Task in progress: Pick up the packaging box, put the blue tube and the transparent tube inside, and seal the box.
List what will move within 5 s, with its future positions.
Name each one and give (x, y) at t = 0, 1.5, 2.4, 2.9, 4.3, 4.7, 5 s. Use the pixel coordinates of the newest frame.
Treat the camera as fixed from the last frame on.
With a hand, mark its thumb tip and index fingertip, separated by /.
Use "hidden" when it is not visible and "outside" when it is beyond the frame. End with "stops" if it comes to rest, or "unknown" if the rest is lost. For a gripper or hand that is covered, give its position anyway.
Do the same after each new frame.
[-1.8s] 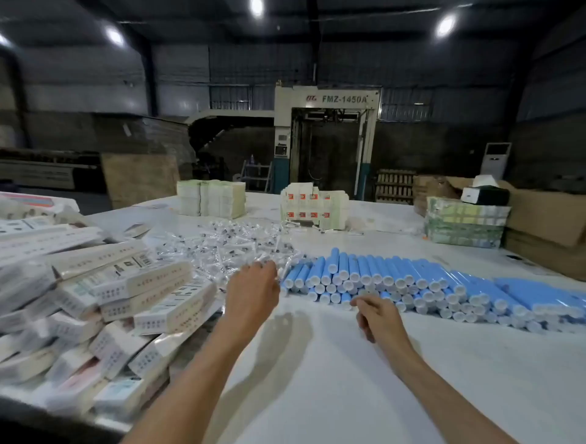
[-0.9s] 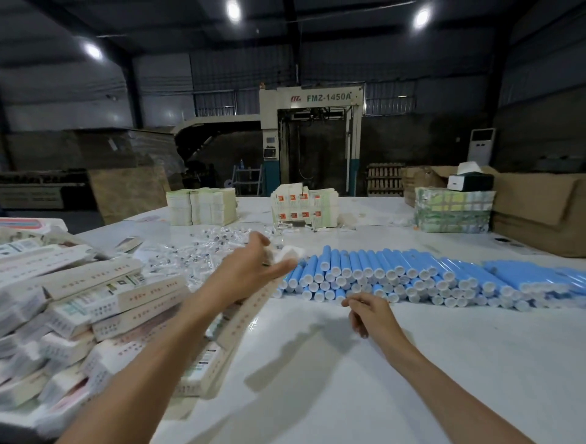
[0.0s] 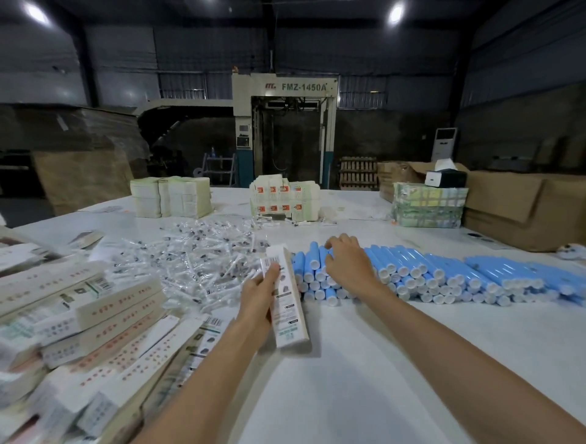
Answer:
white printed packaging box: (286, 298) (313, 301) (328, 316) (314, 316) (317, 308) (326, 305) (329, 306)
blue tube: hidden (377, 224) (342, 243) hidden hidden hidden hidden
transparent wrapped tube: hidden hidden hidden hidden (320, 200) (338, 232) (335, 240)
left hand: (280, 267)/(286, 276) (314, 280)/(312, 269) (331, 288)/(330, 276) (315, 286)/(320, 286) (322, 281)/(312, 271) (331, 282)/(320, 262) (334, 282)/(329, 260)
right hand: (333, 254)/(328, 247) (374, 227)/(371, 223) (333, 250)/(342, 234) (307, 226)/(301, 224) (336, 194)/(333, 190) (354, 212)/(345, 210) (332, 232)/(338, 224)

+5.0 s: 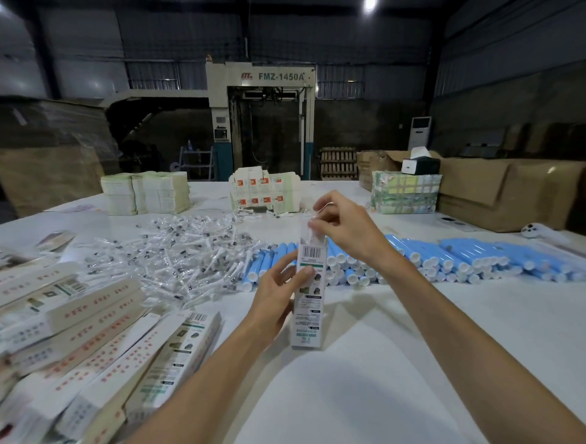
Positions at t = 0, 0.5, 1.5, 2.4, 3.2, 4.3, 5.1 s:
white printed packaging box: (309, 293) (308, 292) (310, 303) (317, 313) (313, 311) (309, 310) (319, 313)
right hand: (311, 221)/(316, 212) (312, 240)/(308, 230) (330, 246)/(328, 241) (326, 244)/(326, 250) (325, 252)/(318, 253) (317, 261)/(310, 252) (317, 263)/(311, 257)

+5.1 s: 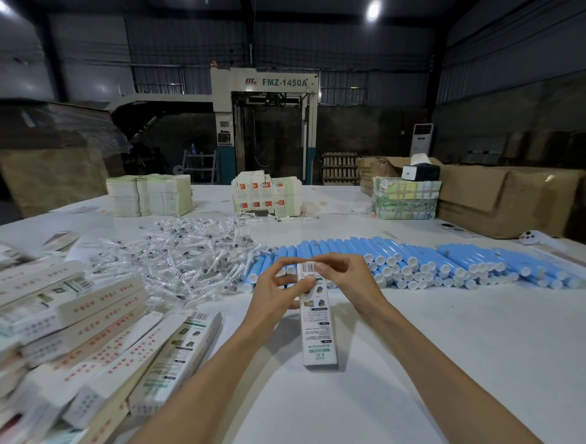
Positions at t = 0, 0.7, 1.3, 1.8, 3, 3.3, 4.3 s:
white printed packaging box: (317, 314) (420, 295) outside outside hidden hidden hidden
white printed packaging box: (178, 361) (178, 361) (178, 361) (178, 361) (218, 351) (227, 349) (273, 292)
left hand: (314, 276)/(305, 260) (339, 308)/(345, 286) (336, 318)/(351, 315) (340, 322)/(354, 323) (223, 328)/(187, 314) (227, 327)/(201, 322) (270, 264)/(274, 264)
right hand: (316, 265)/(310, 259) (417, 280)/(409, 277) outside outside (326, 300)/(332, 315) (327, 301)/(332, 316) (336, 271)/(325, 249)

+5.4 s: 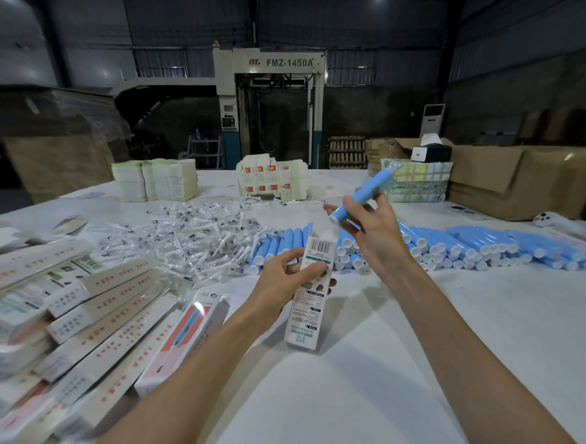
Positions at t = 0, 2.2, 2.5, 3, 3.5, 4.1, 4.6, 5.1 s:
white printed packaging box: (310, 293) (292, 299) (301, 291) (306, 294) (299, 283) (307, 296) (310, 305) (308, 305)
transparent wrapped tube: hidden (264, 209) (341, 215) (311, 228) hidden hidden hidden hidden
left hand: (325, 267)/(317, 255) (304, 259)/(303, 259) (312, 265)/(308, 259) (318, 266)/(314, 258) (305, 255)/(297, 248) (308, 262)/(302, 242) (320, 269)/(310, 246) (320, 270)/(309, 249)
right hand: (344, 199)/(355, 187) (268, 209)/(265, 201) (344, 215)/(354, 204) (310, 232)/(316, 221) (315, 231)/(315, 225) (312, 253)/(303, 252) (325, 245)/(321, 243) (326, 237)/(318, 245)

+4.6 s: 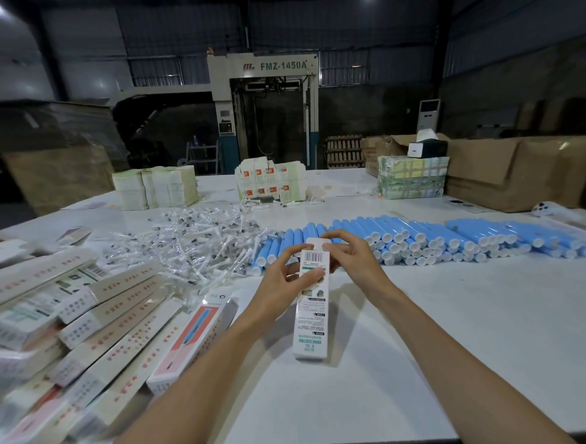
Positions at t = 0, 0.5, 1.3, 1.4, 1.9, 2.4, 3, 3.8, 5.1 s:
left hand: (321, 267)/(310, 245) (320, 268)/(309, 248) (326, 280)/(308, 244) (330, 283)/(312, 244) (327, 277)/(308, 251) (326, 278)/(303, 248) (320, 268)/(305, 247) (305, 255)/(297, 237) (309, 258)/(300, 244)
right hand: (325, 244)/(320, 242) (326, 235)/(318, 243) (319, 254)/(317, 252) (323, 253)/(321, 253) (321, 245)/(316, 248) (321, 249)/(317, 248) (317, 250)/(311, 249) (310, 248)/(307, 242) (311, 249)/(306, 249)

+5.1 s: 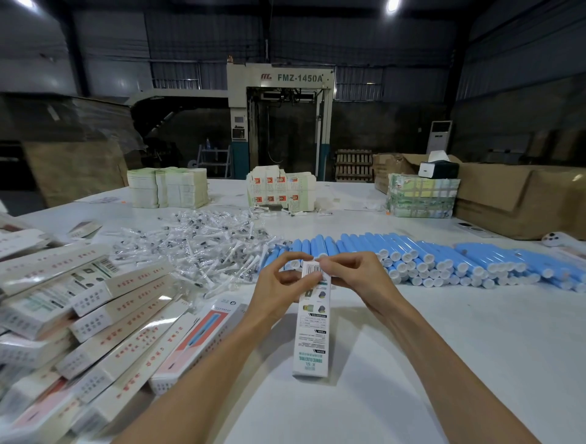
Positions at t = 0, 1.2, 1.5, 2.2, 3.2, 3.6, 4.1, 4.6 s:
white printed packaging box: (313, 318) (381, 298) (567, 333) outside hidden hidden hidden hidden
white packaging box with red panel: (198, 342) (198, 342) (198, 342) (198, 342) (232, 304) (246, 289) (292, 292) (280, 284)
left hand: (318, 271)/(311, 256) (328, 278)/(325, 262) (337, 309)/(348, 298) (332, 311)/(344, 310) (244, 317)/(207, 295) (256, 280)/(232, 284) (290, 246)/(287, 256) (276, 251)/(287, 260)
right hand: (321, 262)/(316, 262) (372, 277)/(362, 281) (540, 313)/(551, 303) outside (320, 281)/(322, 300) (318, 283)/(318, 301) (343, 243)/(348, 241) (333, 250)/(329, 248)

